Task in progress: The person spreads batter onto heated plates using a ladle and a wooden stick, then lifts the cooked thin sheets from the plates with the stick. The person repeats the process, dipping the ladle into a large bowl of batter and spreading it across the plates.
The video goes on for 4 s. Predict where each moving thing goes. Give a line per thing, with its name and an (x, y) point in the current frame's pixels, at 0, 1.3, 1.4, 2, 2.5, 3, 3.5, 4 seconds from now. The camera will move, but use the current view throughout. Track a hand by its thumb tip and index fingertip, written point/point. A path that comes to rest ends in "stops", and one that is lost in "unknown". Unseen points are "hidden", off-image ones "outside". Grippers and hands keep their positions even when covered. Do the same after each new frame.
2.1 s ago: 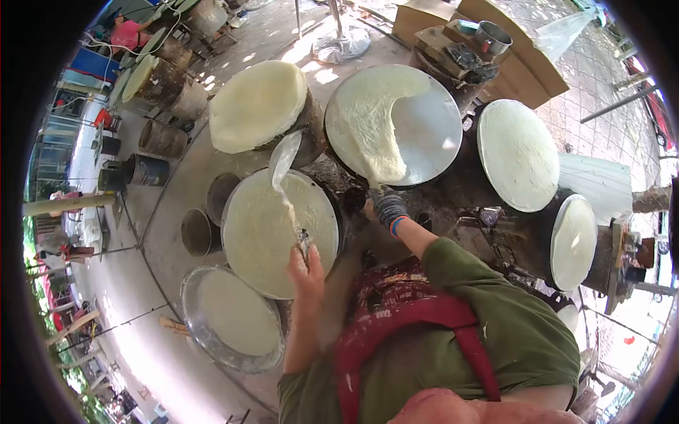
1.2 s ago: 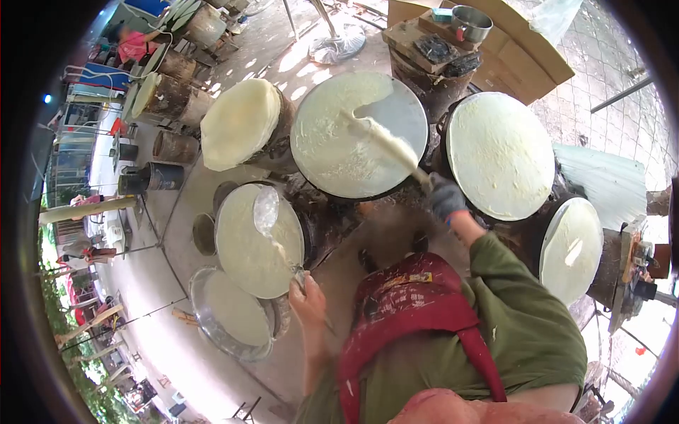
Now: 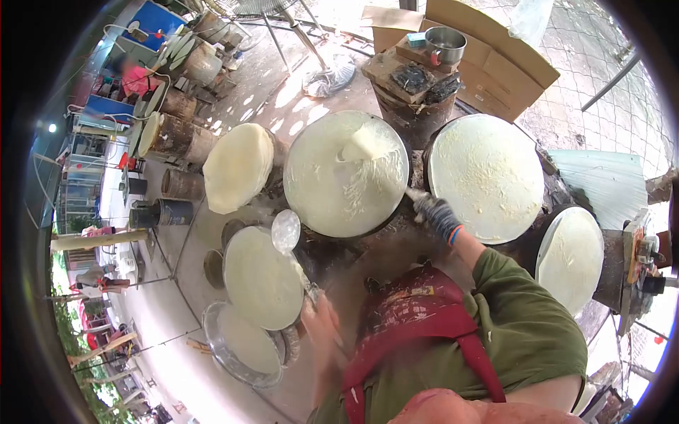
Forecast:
metal ladle: (297, 267) (300, 218) (289, 222) (408, 282) (379, 313) (272, 381) (230, 402) (214, 378)
long flat wooden stick: (390, 182) (350, 212) (363, 217) (559, 215) (634, 216) (401, 101) (133, 227) hidden
thin round cooked sheet: (571, 260) (571, 260) (571, 260) (572, 268) (616, 272) (520, 202) (215, 249) (210, 177)
left hand: (323, 294)/(324, 298) (287, 234)/(288, 232) (281, 246)/(288, 245) (376, 307)/(395, 313) (357, 341)/(376, 341) (283, 400)/(291, 397) (239, 411)/(243, 408) (224, 392)/(227, 388)
right hand: (417, 200)/(415, 207) (372, 249)/(370, 250) (383, 263)/(386, 259) (549, 255)/(564, 251) (634, 256)/(639, 243) (497, 159)/(495, 130) (173, 233)/(165, 217) (214, 153)/(218, 145)

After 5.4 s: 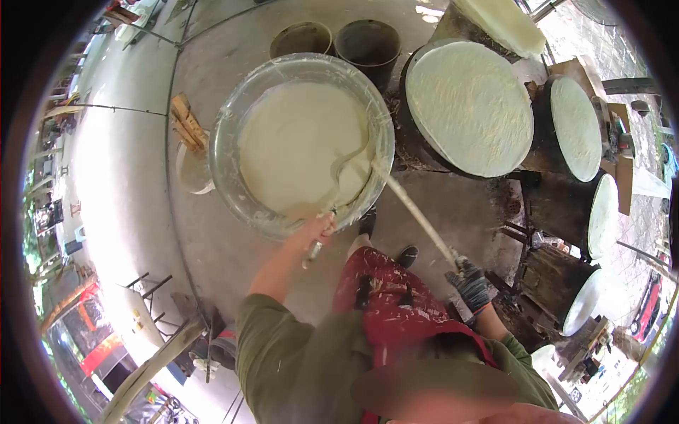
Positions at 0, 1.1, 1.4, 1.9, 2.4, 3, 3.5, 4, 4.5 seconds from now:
metal ladle: (336, 199) (419, 71) (612, 213) (633, 290) (606, 321) (618, 308) (618, 273) (618, 268) (608, 269)
long flat wooden stick: (419, 217) (515, 231) (569, 270) (585, 315) (587, 337) (582, 328) (574, 328) (590, 309) (589, 312)
left hand: (333, 215)/(333, 227) (392, 173)/(411, 186) (602, 217)/(596, 232) (632, 287)/(627, 294) (605, 320)/(602, 319) (611, 310)/(611, 305) (613, 274)/(611, 272) (613, 273)/(611, 272) (602, 277)/(600, 277)
right hand: (448, 273)/(452, 259) (500, 287)/(507, 275) (541, 313)/(546, 306) (566, 327)/(567, 325) (577, 335)/(573, 338) (574, 332)/(570, 331) (573, 326)/(569, 325) (582, 318)/(578, 318) (579, 331)/(576, 329)

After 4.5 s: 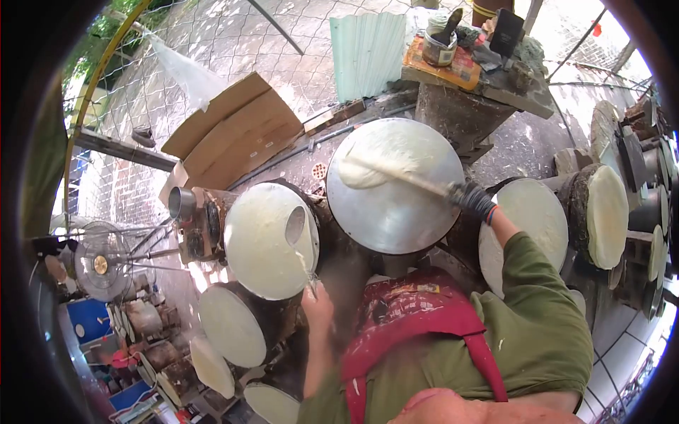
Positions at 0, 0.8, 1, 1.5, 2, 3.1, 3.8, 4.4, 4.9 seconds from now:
metal ladle: (302, 260) (319, 215) (328, 217) (331, 263) (276, 281) (337, 287) (393, 200) (374, 221) (395, 261)
long flat wooden stick: (403, 177) (411, 173) (392, 182) (386, 216) (394, 226) (427, 164) (462, 212) (459, 242) (456, 270)
left hand: (318, 283)/(320, 287) (325, 233)/(318, 238) (328, 246)/(323, 248) (331, 291)/(329, 289) (289, 308)/(292, 311) (353, 312)/(358, 313) (396, 221)/(398, 230) (380, 234)/(379, 240) (369, 272)/(379, 284)
right hand: (445, 191)/(444, 190) (450, 183)/(448, 178) (438, 189)/(436, 189) (395, 269)/(390, 259) (385, 264)/(389, 261) (458, 199)/(465, 198) (472, 238)/(467, 243) (399, 276)/(406, 266) (449, 300)/(460, 291)

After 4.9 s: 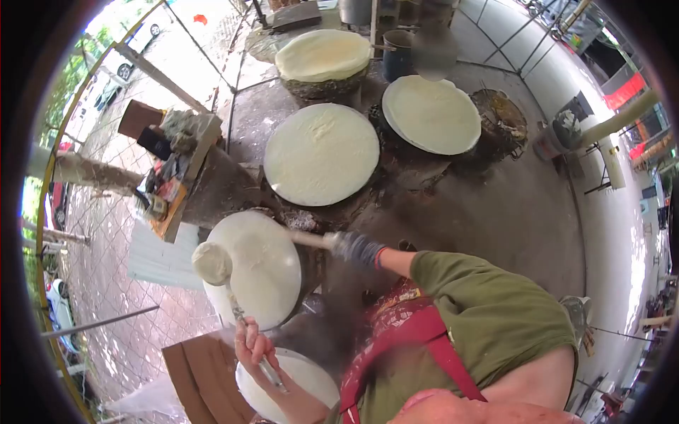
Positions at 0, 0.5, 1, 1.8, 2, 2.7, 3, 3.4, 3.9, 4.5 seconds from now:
metal ladle: (232, 302) (353, 155) (365, 104) (292, 96) (287, 94) (315, 68) (396, 48) (455, 89) (398, 60) (395, 119)
long flat wooden stick: (302, 237) (369, 94) (385, 19) outside (384, 19) (359, 24) (390, 8) (472, 83) (456, 103) (454, 96)
thin round cooked sheet: (431, 114) (433, 114) (461, 90) (337, 44) (329, 62) stops
left hand: (239, 324)/(251, 319) (346, 188)/(368, 179) (360, 123)/(377, 122) (294, 112)/(308, 110) (288, 110)/(303, 107) (320, 81)/(330, 81) (407, 61)/(414, 64) (463, 98)/(458, 101) (424, 82)/(415, 80) (420, 139)/(419, 142)
right hand: (332, 246)/(330, 233) (403, 120)/(407, 101) (436, 57)/(430, 52) (371, 11)/(364, 8) (370, 38)/(367, 38) (362, 39)/(367, 39) (400, 31)/(407, 26) (491, 109)/(491, 103) (470, 131)/(467, 127) (475, 120)/(469, 117)

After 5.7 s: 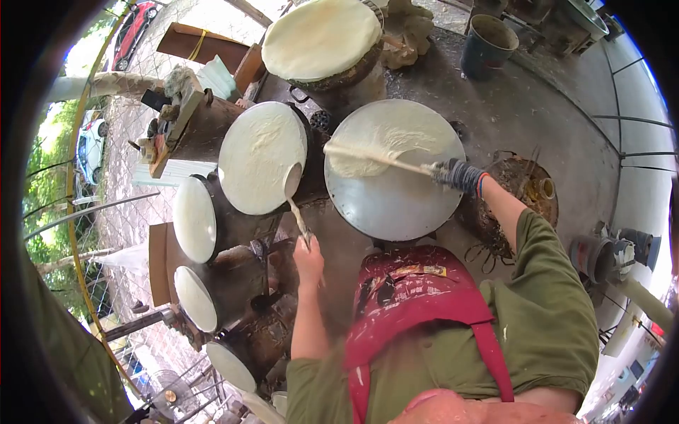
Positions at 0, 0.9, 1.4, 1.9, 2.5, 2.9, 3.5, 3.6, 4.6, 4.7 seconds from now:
metal ladle: (297, 212) (346, 256) (268, 277) (309, 286) (333, 294) (343, 291) (393, 173) (396, 183) (274, 325) (265, 342)
long flat wooden stick: (384, 161) (405, 217) (402, 207) (409, 223) (440, 162) (459, 187) (465, 209) (461, 204) (431, 206) (397, 225)
left hand: (314, 239)/(313, 242) (334, 287)/(334, 284) (283, 304)/(285, 305) (328, 312)/(329, 314) (354, 319)/(358, 319) (364, 316)/(368, 316) (397, 191)/(396, 198) (399, 197)/(398, 203) (283, 338)/(292, 340) (272, 352)/(279, 353)
right hand: (434, 180)/(436, 178) (408, 260)/(401, 255) (380, 250)/(389, 249) (427, 257)/(433, 251) (472, 201)/(475, 192) (467, 223)/(467, 212) (474, 247)/(473, 238) (465, 252)/(466, 242) (442, 256)/(438, 242) (429, 262)/(422, 248)

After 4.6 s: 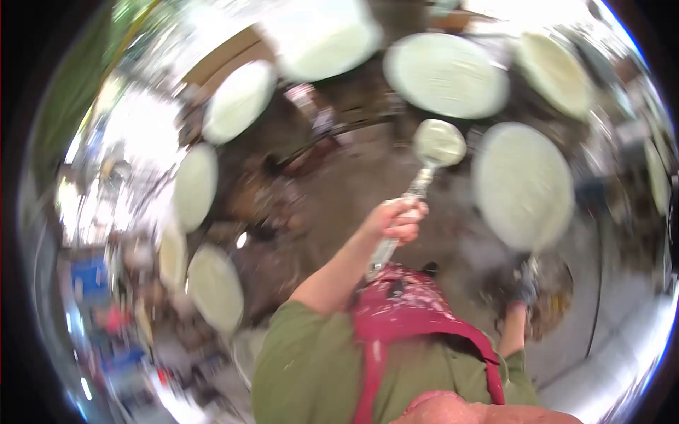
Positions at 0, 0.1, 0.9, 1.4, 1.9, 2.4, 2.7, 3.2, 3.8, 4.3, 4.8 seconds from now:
metal ladle: (422, 180) (370, 185) (181, 229) (176, 265) (219, 357) (246, 391) (229, 385) (229, 387) (224, 382) (222, 381) (274, 365)
long flat wooden stick: (539, 235) (503, 224) (276, 79) (200, 73) (127, 268) (157, 285) (176, 278) (170, 296) (119, 299) (179, 297) (217, 315)
thin round cooked sheet: (239, 101) (239, 101) (236, 101) (237, 105) (173, 204) (207, 310) (213, 296) (200, 303) (130, 275) (157, 271) (164, 304)
thin round cooked sheet: (215, 288) (215, 288) (215, 288) (215, 288) (215, 288) (215, 288) (215, 288) (205, 299) (126, 280) (157, 271) (164, 304)
left hand: (408, 200)/(420, 212) (355, 203)/(368, 211) (184, 253)/(186, 243) (181, 280)/(178, 265) (226, 362)/(225, 355) (253, 395)/(250, 389) (236, 391)/(230, 383) (238, 394)/(233, 388) (231, 386)/(225, 379) (226, 384)/(221, 379) (282, 373)/(284, 374)
right hand: (511, 274)/(517, 262) (495, 270)/(501, 256) (290, 86)/(296, 81) (227, 75)/(228, 68) (137, 229)/(131, 227) (172, 280)/(171, 275) (190, 267)/(181, 258) (184, 282)/(182, 276) (121, 281)/(119, 281) (174, 273)/(171, 275) (219, 302)/(215, 297)

